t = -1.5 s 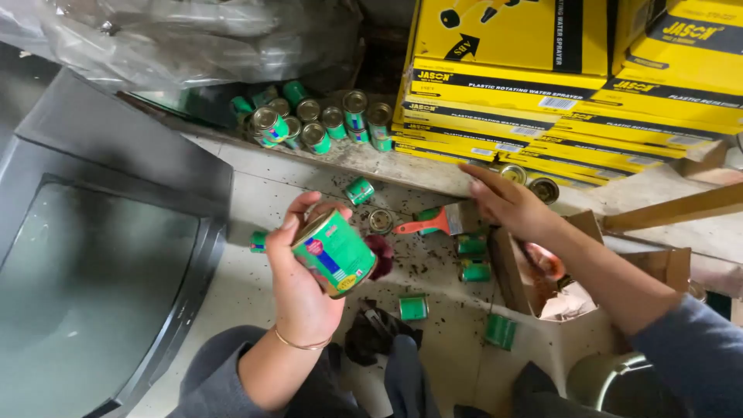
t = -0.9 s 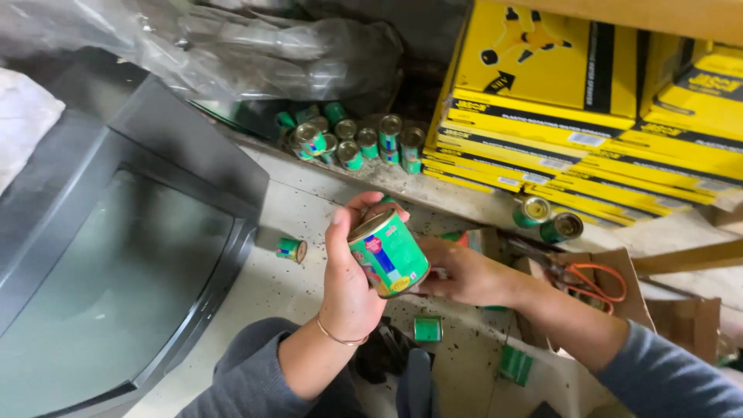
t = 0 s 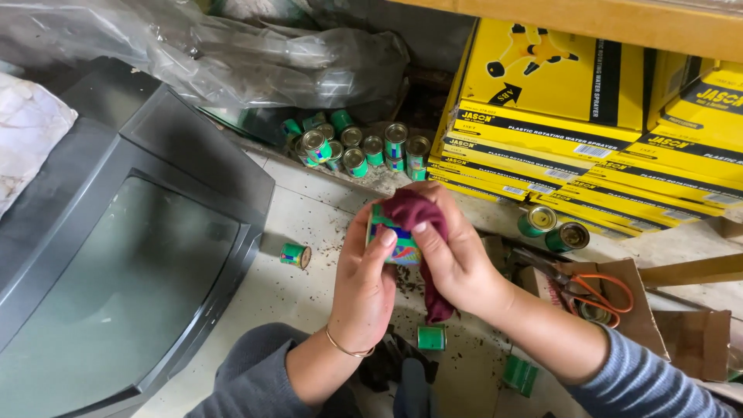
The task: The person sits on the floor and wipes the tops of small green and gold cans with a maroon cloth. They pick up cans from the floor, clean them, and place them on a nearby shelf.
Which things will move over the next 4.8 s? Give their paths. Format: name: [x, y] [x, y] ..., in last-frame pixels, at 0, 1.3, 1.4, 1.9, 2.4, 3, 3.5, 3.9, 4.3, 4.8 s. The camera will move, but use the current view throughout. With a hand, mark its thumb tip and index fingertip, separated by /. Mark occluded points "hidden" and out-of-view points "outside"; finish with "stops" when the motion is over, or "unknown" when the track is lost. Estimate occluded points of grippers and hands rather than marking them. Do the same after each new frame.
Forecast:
green and gold can: [395, 236] [423, 245] [424, 245] [417, 244] [437, 263] [540, 248] [535, 278] [522, 289] [542, 287] [538, 309]
maroon cloth: [423, 232] [448, 305] [456, 302] [444, 300] [416, 326] [430, 285] [444, 277] [506, 268] [505, 280] [503, 304]
left hand: [391, 233]/[390, 204] [448, 279]/[440, 218] [447, 274]/[454, 244] [427, 259]/[438, 238] [442, 292]/[437, 231] [456, 272]/[447, 221] [453, 276]/[457, 240] [497, 287]/[513, 261] [538, 323]/[543, 306] [515, 338]/[526, 328]
right hand: [416, 221]/[399, 217] [447, 281]/[415, 243] [443, 280]/[437, 287] [437, 280]/[422, 248] [448, 310]/[431, 229] [568, 255]/[538, 211] [573, 282]/[515, 245] [519, 331]/[510, 253] [523, 324]/[528, 259] [535, 344]/[520, 283]

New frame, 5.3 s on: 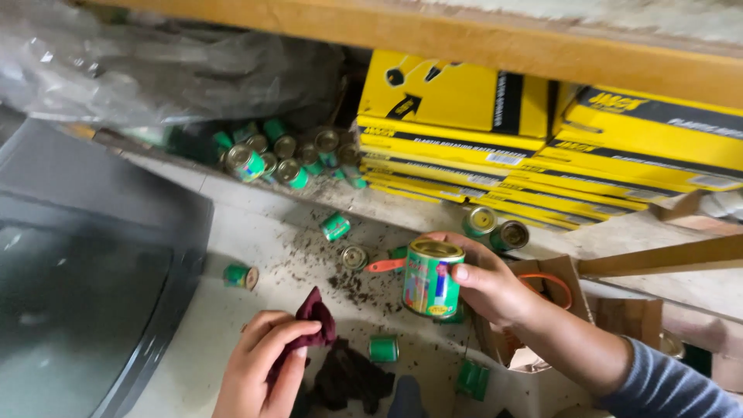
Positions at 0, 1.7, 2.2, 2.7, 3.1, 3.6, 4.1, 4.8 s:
maroon cloth: [309, 327] [443, 306] [445, 316] [441, 318] [441, 321] [439, 323] [328, 281] [322, 320]
left hand: [298, 344]/[317, 329] [429, 312]/[453, 301] [430, 317]/[460, 320] [418, 321]/[454, 322] [421, 325]/[452, 325] [416, 330]/[448, 328] [313, 269]/[327, 238] [300, 291]/[329, 277]

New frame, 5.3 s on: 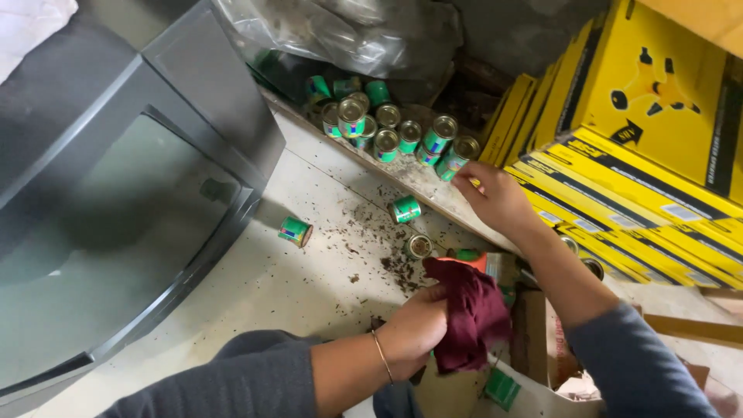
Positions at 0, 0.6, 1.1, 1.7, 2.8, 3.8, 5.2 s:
maroon cloth: [468, 313] [392, 254] [425, 251] [516, 276] [603, 369] [565, 321] [586, 331]
green and gold can: [387, 145] [400, 171] [489, 218] [570, 320] [609, 331] [617, 326] [606, 290]
left hand: [475, 311]/[484, 303] [393, 247]/[399, 231] [443, 251]/[445, 241] [579, 289]/[567, 252] [616, 365]/[599, 276] [551, 304]/[577, 292] [606, 348]/[548, 236]
right hand: [456, 180]/[457, 184] [398, 177]/[402, 174] [515, 203]/[490, 195] [565, 374]/[647, 256] [578, 343]/[689, 308] [571, 346]/[732, 280] [680, 325]/[684, 232]

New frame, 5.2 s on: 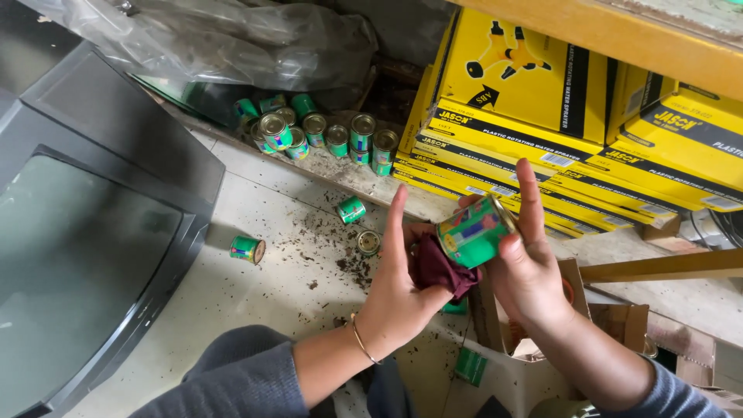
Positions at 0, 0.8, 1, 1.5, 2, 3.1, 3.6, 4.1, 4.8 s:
maroon cloth: [443, 267] [455, 253] [451, 283] [414, 241] [430, 260] [463, 308] [422, 248] [456, 322] [434, 264]
green and gold can: [476, 231] [489, 264] [487, 267] [487, 264] [480, 256] [487, 251] [456, 257] [456, 272] [510, 221]
left hand: [461, 278]/[402, 189] [453, 295]/[505, 288] [455, 306]/[463, 227] [423, 248]/[402, 187] [430, 268]/[436, 211] [451, 284]/[458, 248] [426, 241]/[439, 213] [446, 254]/[454, 266] [427, 244]/[436, 212]
right hand: [510, 243]/[523, 165] [469, 263]/[523, 238] [448, 279]/[512, 223] [450, 298]/[541, 227] [449, 294]/[528, 213] [512, 278]/[547, 180] [447, 297]/[453, 216] [478, 313]/[464, 203] [546, 215]/[493, 194]

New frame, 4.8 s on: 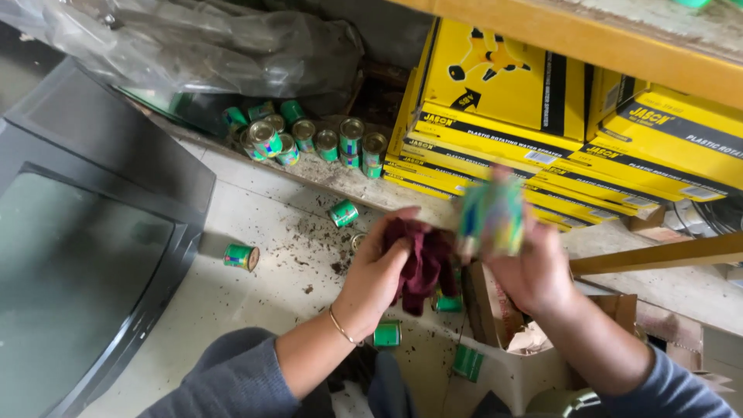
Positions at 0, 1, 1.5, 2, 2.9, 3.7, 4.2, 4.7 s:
maroon cloth: [421, 262] [410, 265] [412, 278] [401, 248] [454, 260] [476, 288] [463, 281] [467, 288]
green and gold can: [491, 218] [479, 275] [449, 289] [455, 249] [554, 209] outside outside outside
left hand: [414, 244]/[422, 212] [417, 281]/[413, 205] [415, 268]/[388, 180] [385, 214]/[388, 185] [446, 271]/[445, 203] [462, 300]/[505, 270] [453, 294]/[483, 264] [455, 297]/[491, 272]
right hand: [524, 211]/[474, 192] [495, 248]/[443, 194] [435, 306]/[440, 215] [478, 255]/[471, 183] [565, 244]/[600, 217] outside outside outside

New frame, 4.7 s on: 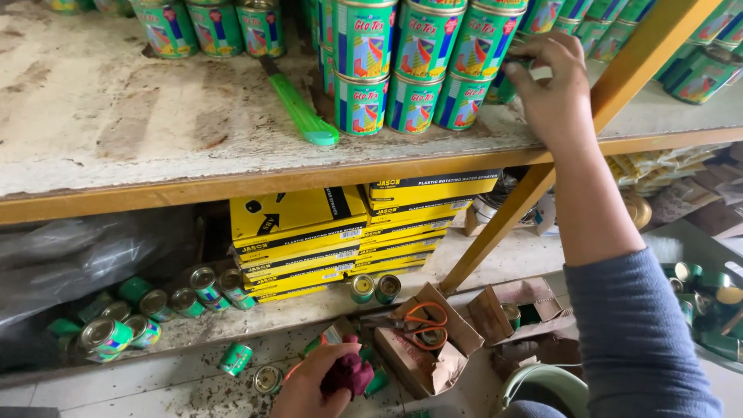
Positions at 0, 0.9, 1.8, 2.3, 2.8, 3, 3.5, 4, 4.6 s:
maroon cloth: [347, 374] [349, 378] [333, 397] outside outside outside [181, 416] [204, 391] [267, 350]
green and gold can: [232, 284] [232, 284] [232, 284] [232, 284] [232, 284] [224, 282] [218, 284] [326, 296] [324, 337]
left hand: [342, 388]/[359, 347] [342, 397]/[361, 357] [311, 396]/[321, 374] outside outside outside/[186, 413] outside/[176, 406] [176, 392]/[201, 375] [292, 391]/[291, 342]
right hand: [510, 66]/[513, 54] [499, 87]/[533, 27] [383, 290]/[375, 273] [341, 390]/[334, 388] [240, 333]/[234, 326] [220, 299]/[208, 279] [219, 317]/[182, 280] [320, 271]/[303, 276] [314, 378]/[301, 305]

